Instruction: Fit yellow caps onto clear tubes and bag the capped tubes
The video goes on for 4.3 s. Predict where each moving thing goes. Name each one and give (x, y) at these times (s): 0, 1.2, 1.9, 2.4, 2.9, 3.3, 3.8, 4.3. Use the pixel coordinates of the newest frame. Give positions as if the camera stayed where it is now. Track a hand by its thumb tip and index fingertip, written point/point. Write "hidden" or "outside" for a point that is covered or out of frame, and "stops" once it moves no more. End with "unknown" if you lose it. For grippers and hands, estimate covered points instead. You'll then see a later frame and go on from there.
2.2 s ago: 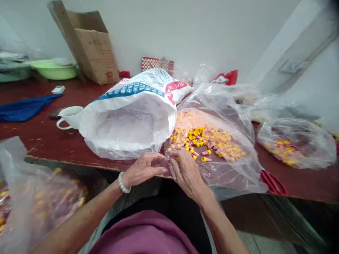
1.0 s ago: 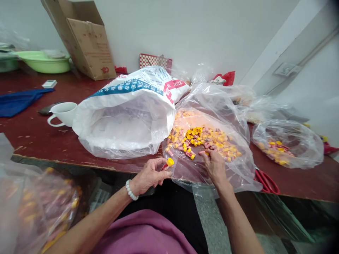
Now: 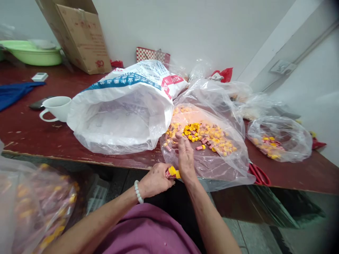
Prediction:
bunch of clear tubes with yellow caps: (172, 173) outside hidden hidden hidden hidden hidden hidden
left hand: (173, 182)/(172, 180) outside/(25, 194) outside (84, 129)/(94, 126) (110, 119)/(106, 116) (113, 114)/(111, 112) (119, 122)/(122, 118) (119, 120)/(120, 118)

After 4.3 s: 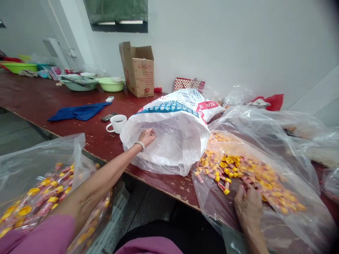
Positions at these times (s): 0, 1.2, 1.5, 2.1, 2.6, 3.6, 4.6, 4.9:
bunch of clear tubes with yellow caps: (152, 133) (194, 190) (199, 194) (199, 199) (191, 186) (202, 200) (192, 198) (190, 201)
left hand: (156, 138)/(156, 136) (195, 201)/(197, 195) (200, 208)/(201, 202) (207, 207)/(207, 206) (199, 193)/(196, 192) (216, 220)/(213, 210) (203, 212)/(202, 203) (203, 218)/(201, 209)
right hand: (240, 187)/(242, 181) (205, 186)/(202, 178) (185, 216)/(204, 184) (187, 213)/(206, 189) (227, 184)/(226, 175) (193, 220)/(204, 186) (184, 215)/(203, 183) (181, 217)/(189, 191)

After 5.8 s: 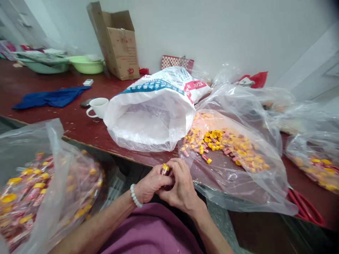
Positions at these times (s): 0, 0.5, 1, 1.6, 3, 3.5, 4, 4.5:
bunch of clear tubes with yellow caps: (166, 171) outside hidden hidden hidden hidden hidden hidden
bunch of clear tubes with yellow caps: hidden hidden hidden hidden (183, 157) (153, 144) (149, 111) (152, 123)
left hand: (176, 185)/(175, 178) outside/(21, 163) (14, 166)/(8, 173) (150, 112)/(147, 106) (187, 159)/(185, 164) (158, 136)/(160, 141) (150, 113)/(151, 112) (155, 126)/(156, 122)
right hand: (161, 188)/(164, 169) (210, 156)/(214, 150) (209, 159)/(211, 154) (208, 160)/(210, 157) (187, 167)/(191, 153) (202, 154)/(201, 149) (200, 155)/(201, 152) (203, 152)/(203, 148)

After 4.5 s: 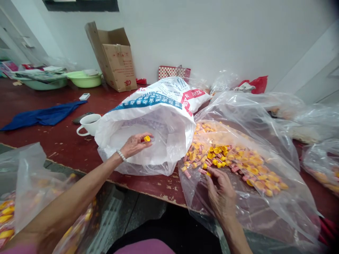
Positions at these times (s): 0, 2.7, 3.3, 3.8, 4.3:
left hand: (151, 142)/(152, 138) (75, 159)/(79, 155) (149, 124)/(157, 122) unknown
right hand: (206, 174)/(207, 169) (201, 167)/(201, 163) (202, 167)/(202, 163) (201, 167)/(202, 163) (202, 170)/(200, 160)

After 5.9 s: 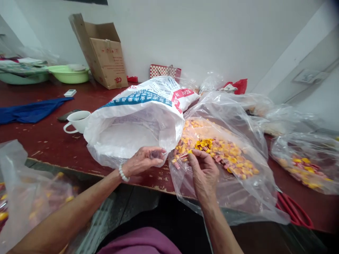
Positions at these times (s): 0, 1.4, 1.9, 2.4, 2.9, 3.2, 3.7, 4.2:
bunch of clear tubes with yellow caps: (156, 155) (157, 172) (173, 182) (169, 186) (165, 188) (164, 190) (135, 125) (157, 129)
left hand: (163, 160)/(167, 154) (163, 177)/(163, 172) (179, 191)/(178, 186) (182, 196)/(180, 192) (175, 194)/(175, 192) (175, 202)/(178, 194) (144, 128)/(142, 125) (160, 130)/(159, 128)
right hand: (191, 156)/(192, 154) (180, 167)/(177, 159) (175, 181)/(178, 178) (163, 198)/(167, 183) (157, 210)/(173, 170) (154, 207)/(159, 179) (195, 157)/(193, 156) (192, 159)/(189, 153)

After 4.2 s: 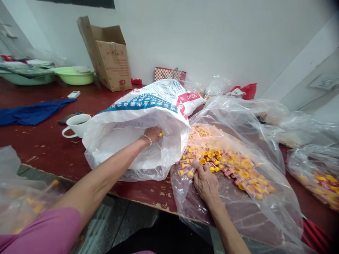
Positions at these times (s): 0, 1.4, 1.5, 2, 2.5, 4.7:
bunch of clear tubes with yellow caps: (159, 135) (167, 195) (167, 193) outside hidden hidden
left hand: (163, 136)/(161, 134) (177, 202)/(175, 197) (178, 200)/(176, 196) outside outside (157, 131)/(155, 128)
right hand: (197, 170)/(194, 163) (160, 210)/(175, 187) (161, 208)/(174, 187) unknown

